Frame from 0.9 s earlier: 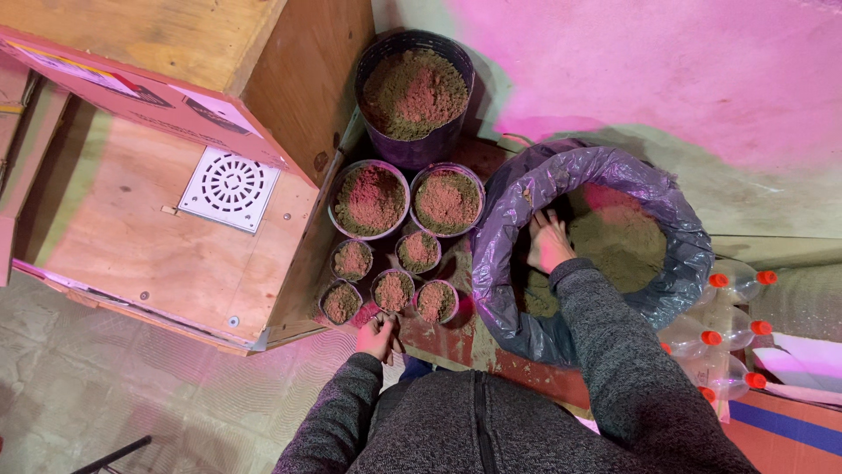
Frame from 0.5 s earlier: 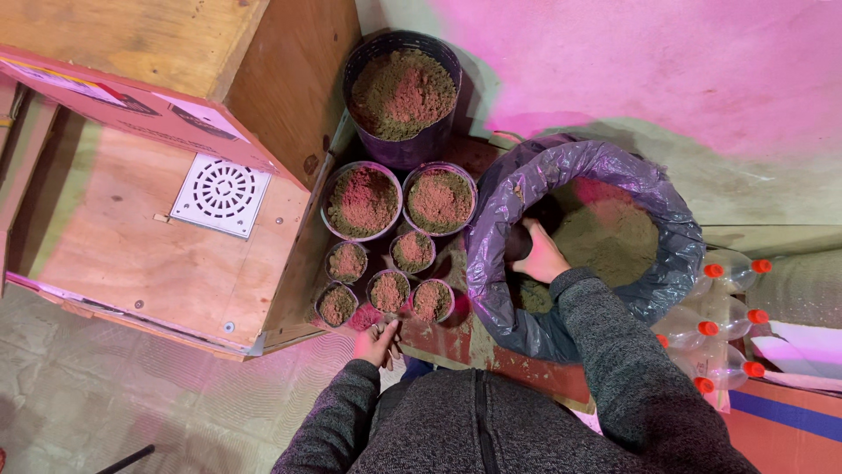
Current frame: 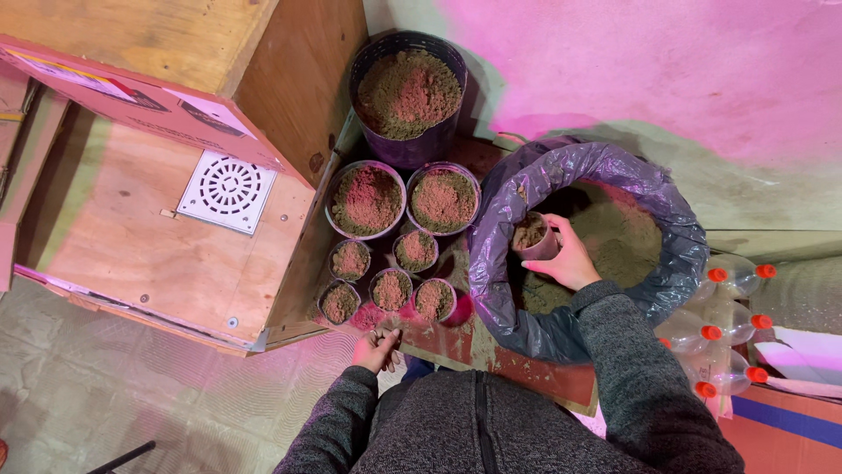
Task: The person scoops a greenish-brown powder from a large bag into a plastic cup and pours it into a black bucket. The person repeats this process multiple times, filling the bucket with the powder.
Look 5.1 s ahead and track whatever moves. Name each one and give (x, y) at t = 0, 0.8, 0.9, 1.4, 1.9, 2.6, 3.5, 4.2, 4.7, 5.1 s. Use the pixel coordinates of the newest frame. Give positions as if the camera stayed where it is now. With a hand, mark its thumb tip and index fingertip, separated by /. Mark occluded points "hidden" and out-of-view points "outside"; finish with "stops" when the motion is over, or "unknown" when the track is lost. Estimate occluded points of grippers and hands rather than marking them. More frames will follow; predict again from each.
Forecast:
clear plastic cup: (535, 238) (517, 90) (478, 62) (450, 36) (556, 83) (629, 256) (523, 258) (564, 259) (579, 247) (592, 230)
right hand: (519, 267)/(538, 218) (499, 134)/(527, 57) (485, 89)/(479, 27) (450, 40)/(416, 32) (558, 105)/(517, 71) (583, 250)/(582, 253) (506, 273)/(532, 229) (543, 280)/(590, 235) (557, 267)/(612, 226) (573, 246)/(634, 210)

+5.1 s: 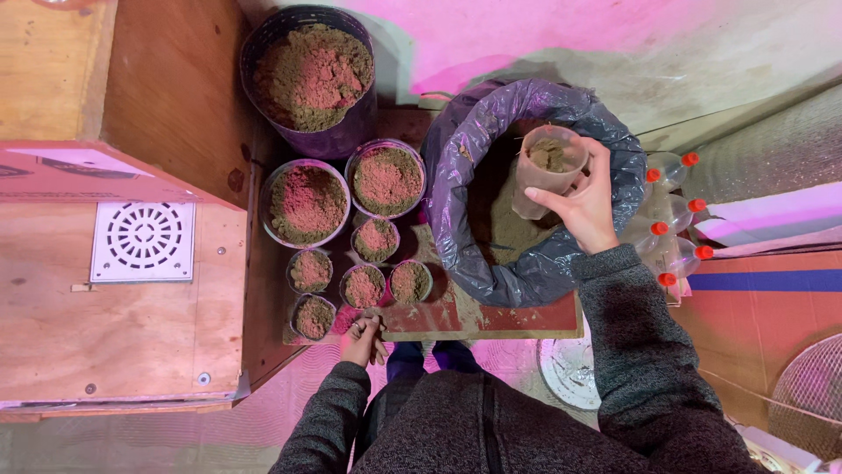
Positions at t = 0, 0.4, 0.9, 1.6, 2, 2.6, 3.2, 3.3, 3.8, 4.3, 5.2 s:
clear plastic cup: (547, 170) (541, 147) (380, 30) (343, 22) (351, 12) (545, 128) (593, 162) (595, 162) (573, 183) (592, 208) (588, 294)
right hand: (533, 190)/(580, 139) (518, 177)/(571, 106) (396, 69)/outside (373, 42)/(313, 0) (380, 32)/outside (542, 170)/(554, 94) (589, 187)/(548, 157) (589, 187)/(550, 158) (571, 215)/(572, 152) (559, 238)/(615, 170) (557, 316)/(602, 269)

